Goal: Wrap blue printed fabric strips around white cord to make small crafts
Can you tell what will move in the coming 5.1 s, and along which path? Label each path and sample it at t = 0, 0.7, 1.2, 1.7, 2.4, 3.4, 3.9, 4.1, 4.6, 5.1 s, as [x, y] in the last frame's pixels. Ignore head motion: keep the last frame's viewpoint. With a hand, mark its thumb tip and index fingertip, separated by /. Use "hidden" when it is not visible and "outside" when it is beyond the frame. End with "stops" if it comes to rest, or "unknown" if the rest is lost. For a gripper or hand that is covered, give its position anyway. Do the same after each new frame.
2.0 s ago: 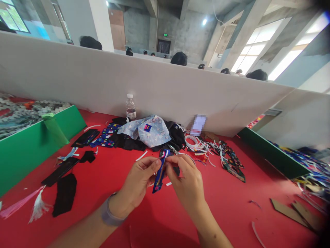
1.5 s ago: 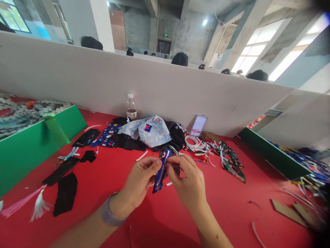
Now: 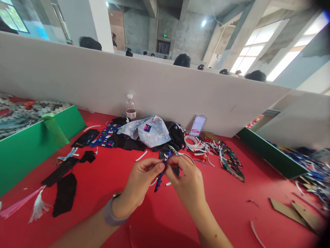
right hand: [171, 165]/[168, 167] [171, 168]/[171, 173] [169, 167]/[168, 169] [171, 169]/[171, 174] [172, 169]/[171, 173] [170, 166]/[167, 167] [170, 167]/[169, 171] [170, 167]/[169, 171] [172, 169]/[172, 175] [171, 167]/[168, 167]

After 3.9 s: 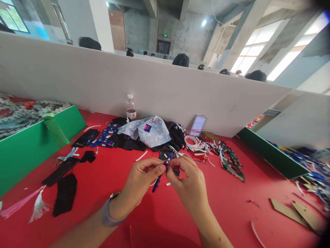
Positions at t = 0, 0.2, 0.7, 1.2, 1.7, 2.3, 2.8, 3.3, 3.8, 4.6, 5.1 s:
left hand: [166, 167]/[166, 168] [166, 167]/[166, 168] [168, 168]/[169, 170] [165, 164]/[165, 165] [167, 168]/[168, 168] [168, 168]/[170, 166] [167, 166]/[167, 168] [166, 164]/[166, 167] [166, 163]/[165, 167] [167, 166]/[169, 175] [166, 164]/[169, 172]
right hand: [171, 167]/[169, 171] [170, 167]/[169, 171] [172, 169]/[173, 175] [171, 167]/[168, 167] [172, 169]/[173, 174] [173, 168]/[173, 173] [173, 167]/[172, 171] [174, 168]/[172, 171] [180, 163]/[177, 165] [190, 155]/[184, 156] [187, 152]/[185, 150]

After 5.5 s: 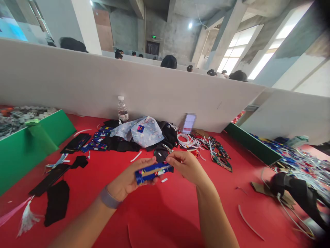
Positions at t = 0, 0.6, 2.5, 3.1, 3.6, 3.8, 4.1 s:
blue printed fabric strip: [154, 172] [144, 146] [145, 147] [153, 154] [158, 152] [160, 149] [156, 147]
left hand: [155, 158]/[158, 164] [145, 155]/[147, 149] [145, 149]/[151, 147] [152, 155]/[158, 154] [157, 152]/[162, 152] [158, 150]/[162, 149] [154, 148]/[160, 147]
right hand: [167, 157]/[168, 165] [157, 156]/[151, 165] [201, 145]/[202, 143] [202, 144]/[200, 142] [198, 134]/[195, 131] [188, 140]/[184, 133] [171, 151]/[168, 143]

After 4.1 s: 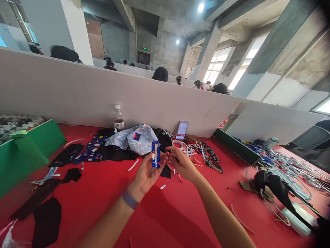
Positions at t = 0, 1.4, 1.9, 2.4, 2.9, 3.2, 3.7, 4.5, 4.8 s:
blue printed fabric strip: [156, 154] [149, 149] [158, 159] [158, 159] [159, 161] [161, 163] [160, 164] [159, 165] [161, 166]
left hand: [153, 155]/[159, 154] [149, 152]/[152, 148] [161, 163]/[161, 159] [166, 166]/[165, 161] [166, 166]/[164, 162] [169, 169]/[167, 165] [167, 166]/[165, 168] stops
right hand: [170, 157]/[166, 149] [173, 157]/[172, 162] [167, 161]/[166, 164] [167, 164]/[164, 165] [169, 167]/[167, 167] [169, 162]/[167, 163] [170, 167]/[166, 167] [170, 173]/[167, 167] [175, 177]/[173, 169]

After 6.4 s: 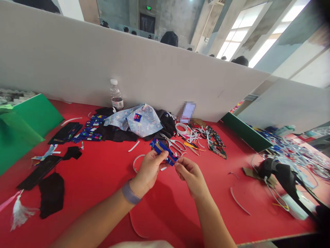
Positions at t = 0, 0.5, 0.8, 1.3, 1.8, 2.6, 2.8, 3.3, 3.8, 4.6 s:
blue printed fabric strip: [164, 152] [164, 152] [165, 151] [165, 153] [164, 152] [165, 154] [163, 151] [165, 152] [166, 153] [165, 160]
left hand: [169, 151]/[169, 153] [169, 150]/[168, 156] [175, 159]/[172, 153] [171, 157]/[169, 157] [169, 155]/[170, 155] [170, 155]/[169, 157] [169, 153]/[168, 154] [169, 152]/[171, 155] [169, 150]/[171, 156] [167, 149]/[164, 154]
right hand: [175, 162]/[176, 166] [176, 160]/[178, 167] [175, 161]/[178, 168] [174, 164]/[177, 171] [174, 164]/[175, 167] [177, 162]/[175, 168] [182, 157]/[175, 158] [174, 160]/[175, 164] [175, 161]/[177, 166] [178, 155]/[174, 152]

